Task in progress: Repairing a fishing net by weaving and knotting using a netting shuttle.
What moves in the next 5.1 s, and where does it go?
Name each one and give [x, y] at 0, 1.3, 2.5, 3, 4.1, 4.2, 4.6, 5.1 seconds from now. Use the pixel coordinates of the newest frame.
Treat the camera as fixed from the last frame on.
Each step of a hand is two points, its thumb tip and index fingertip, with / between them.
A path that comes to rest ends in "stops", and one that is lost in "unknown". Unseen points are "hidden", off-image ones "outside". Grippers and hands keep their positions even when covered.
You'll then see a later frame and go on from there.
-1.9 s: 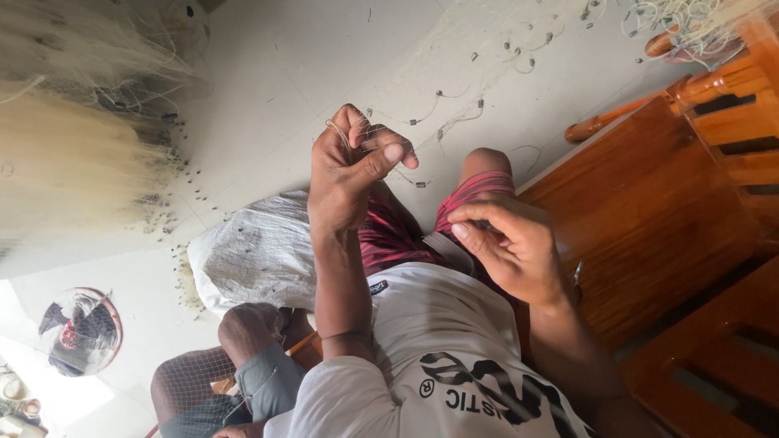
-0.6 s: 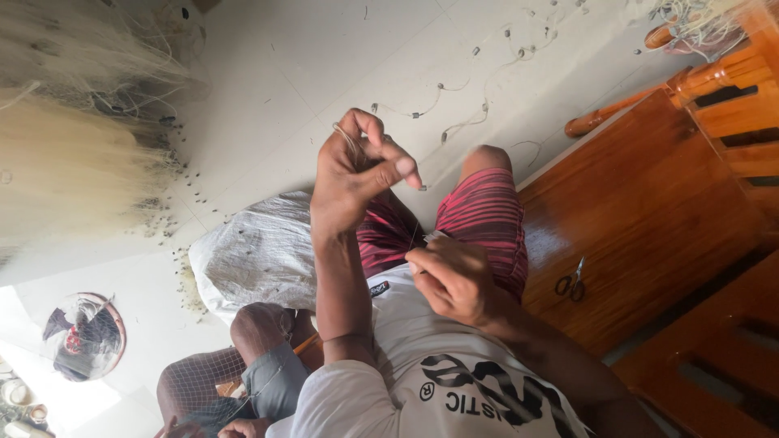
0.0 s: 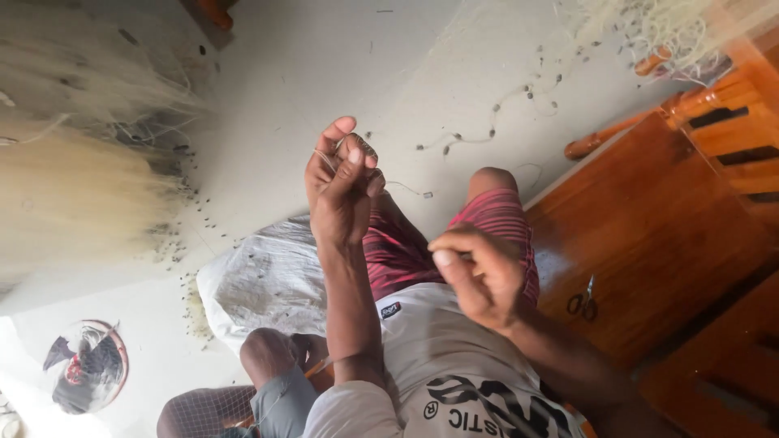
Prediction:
dark netting shuttle: hidden [535, 211] [425, 205] [569, 213] [470, 208] [476, 204] [442, 191] [448, 182]
translucent fishing net with sinkers: [396, 128] [390, 155] [394, 172] [404, 163] [382, 166] [384, 168] [386, 168] [381, 161]
left hand: [358, 150]/[349, 123] [377, 191]/[342, 190] [408, 204]/[386, 198] [401, 194]/[373, 189] [387, 197]/[357, 189] [389, 196]/[358, 189] [386, 196]/[359, 192] [399, 209]/[377, 185]
right hand: [440, 255]/[430, 249] [512, 212]/[500, 186] [426, 207]/[427, 188] [570, 228]/[568, 182] [433, 230]/[425, 231] [451, 235]/[445, 238] [447, 185]/[443, 192] [407, 252]/[382, 246]

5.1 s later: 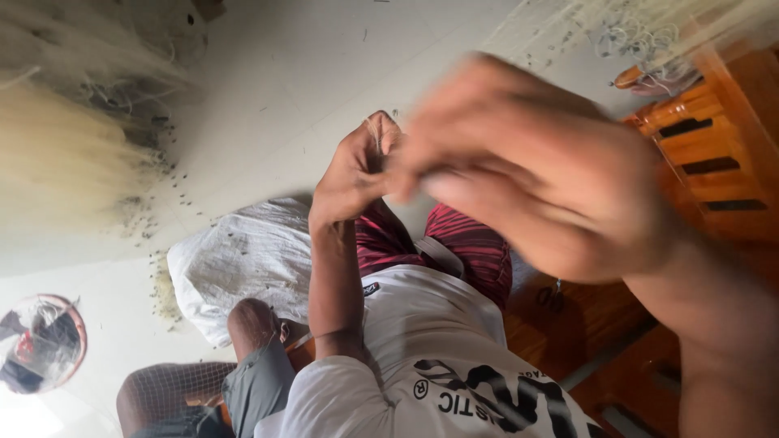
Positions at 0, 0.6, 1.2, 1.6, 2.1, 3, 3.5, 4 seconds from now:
dark netting shuttle: [463, 148] [476, 128] [425, 198] [456, 203] [495, 209] [491, 251] [533, 200] hidden
translucent fishing net with sinkers: [392, 128] [405, 124] [395, 134] [404, 134] [414, 139] [418, 144] [414, 145] [410, 139]
left hand: [406, 179]/[386, 152] [394, 147]/[361, 159] [403, 150]/[369, 161] [417, 163]/[382, 159] [425, 175]/[390, 157] [422, 181]/[392, 163] [420, 191]/[382, 177] [410, 177]/[373, 166]
right hand: [440, 193]/[418, 182] [462, 125]/[450, 144] [433, 190]/[423, 189] [485, 228]/[480, 218] [467, 216]/[470, 196] [469, 257]/[457, 253] [514, 209]/[501, 218] [415, 228]/[404, 218]

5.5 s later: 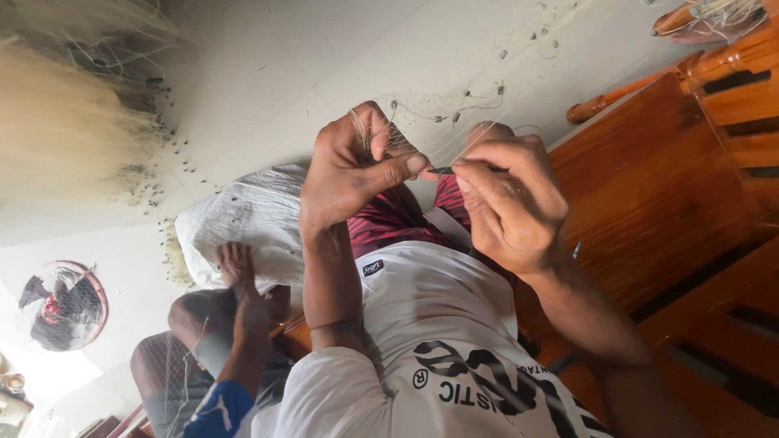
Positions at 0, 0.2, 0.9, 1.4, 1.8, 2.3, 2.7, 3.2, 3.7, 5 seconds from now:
dark netting shuttle: [446, 170] [461, 180] [508, 210] [547, 235] [487, 143] [472, 142] [470, 143] [479, 134] [473, 134] [457, 132]
translucent fishing net with sinkers: [414, 128] [422, 124] [401, 117] [397, 115] [401, 117] [400, 120] [403, 119] [405, 117] [402, 118] [395, 110]
left hand: [424, 167]/[383, 162] [430, 171]/[395, 163] [410, 150]/[371, 153] [405, 151]/[366, 146] [406, 157]/[367, 152] [406, 154]/[368, 151] [408, 153]/[372, 154] [405, 146]/[369, 149] [407, 151]/[371, 151] [410, 163]/[354, 139]
right hand: [457, 167]/[443, 162] [438, 175]/[428, 170] [473, 165]/[453, 156] [546, 242]/[541, 248] [479, 134]/[467, 147] [473, 131]/[459, 138] [462, 130]/[460, 144] [468, 123]/[470, 135] [461, 125]/[458, 139] [442, 122]/[442, 134]

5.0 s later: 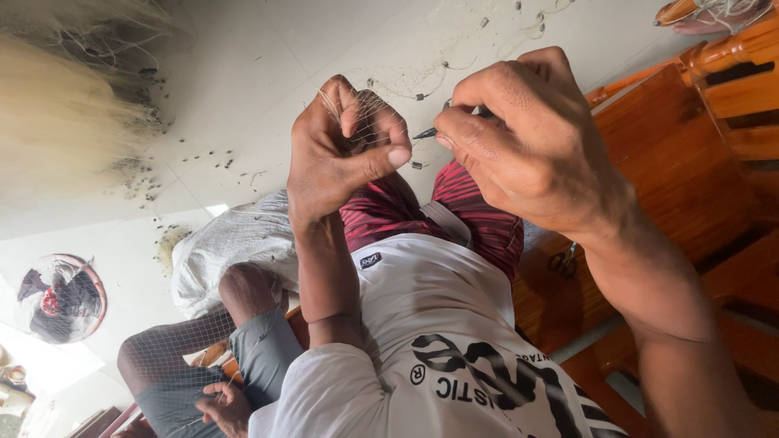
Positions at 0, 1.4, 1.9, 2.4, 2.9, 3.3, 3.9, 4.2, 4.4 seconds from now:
dark netting shuttle: [453, 123] [428, 146] [479, 137] [577, 240] [335, 303] [417, 277] [592, 222] [534, 156] [511, 130]
translucent fishing net with sinkers: [389, 100] [392, 103] [387, 101] [387, 100] [387, 100] [374, 99] [379, 98] stops
left hand: [405, 155]/[347, 130] [402, 151]/[353, 137] [398, 145]/[346, 134] [398, 145]/[347, 133] [404, 163]/[349, 139] [388, 146]/[331, 136] [390, 148]/[338, 135] [396, 146]/[336, 132] [397, 147]/[339, 131]
right hand: [437, 112]/[438, 125] [433, 133]/[435, 132] [479, 124]/[490, 115] [535, 244]/[530, 238] [339, 300]/[319, 293] [460, 239]/[433, 207] [579, 225]/[545, 224] [512, 198]/[496, 182] [459, 141]/[452, 138]

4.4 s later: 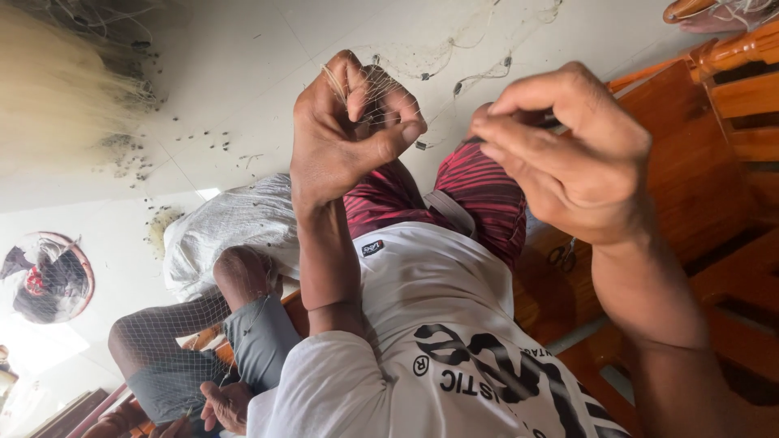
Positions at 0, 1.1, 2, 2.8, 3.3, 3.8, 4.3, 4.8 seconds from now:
dark netting shuttle: [536, 119] [438, 113] [431, 113] [417, 136] [407, 175] [463, 180] [452, 189] [460, 197]
translucent fishing net with sinkers: [399, 78] [379, 78] [377, 81] [386, 90] [396, 101] [399, 96] [391, 96] [388, 102]
left hand: [413, 133]/[354, 113] [400, 127]/[335, 121] [400, 130]/[334, 120] [405, 148]/[349, 122] [409, 150]/[349, 131] [414, 147]/[362, 141] [405, 139]/[361, 139] [405, 145]/[358, 141]
right hand: [479, 130]/[473, 126] [436, 111]/[431, 99] [430, 104]/[420, 111] [426, 129]/[430, 127] [395, 205]/[380, 212] [443, 186]/[442, 166] [429, 194]/[429, 183] [433, 205]/[435, 197]

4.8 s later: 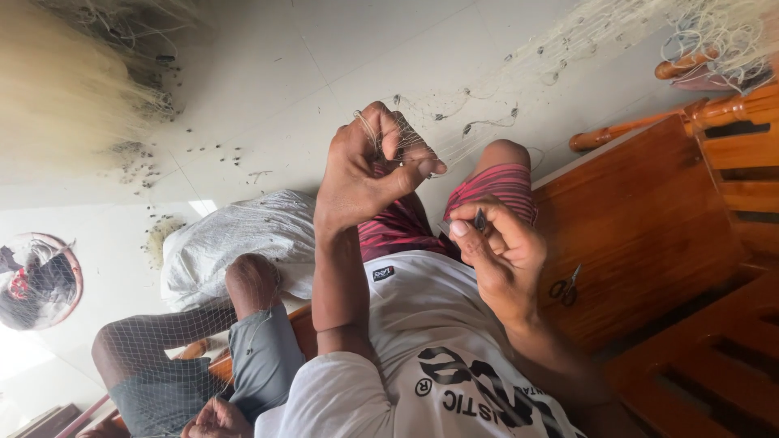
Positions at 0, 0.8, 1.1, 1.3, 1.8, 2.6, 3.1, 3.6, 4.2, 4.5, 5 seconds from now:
dark netting shuttle: [481, 220] [512, 240] [558, 240] [567, 242] [617, 222] hidden hidden [443, 153] [437, 157] [425, 154] [459, 167]
translucent fishing net with sinkers: [426, 128] [427, 133] [439, 145] [445, 147] [466, 111] [498, 66] [492, 81] [478, 81] [481, 81] [471, 84] [450, 75]
left hand: [437, 168]/[395, 161] [433, 167]/[388, 165] [439, 186]/[391, 187] [442, 191]/[393, 195] [455, 149]/[421, 145] [485, 117]/[446, 106] [457, 152]/[444, 117] [431, 100]/[437, 118] [424, 127]/[426, 133] [408, 105]/[419, 121] [444, 111]/[401, 122]
right hand: [455, 226]/[457, 218] [486, 252]/[482, 244] [533, 258]/[524, 254] [541, 260]/[534, 257] [584, 235]/[579, 226] [536, 224]/[541, 169] [467, 142]/[477, 122] [563, 215]/[565, 201] [568, 284]/[567, 286] [564, 295]/[572, 306] [562, 290]/[566, 300]

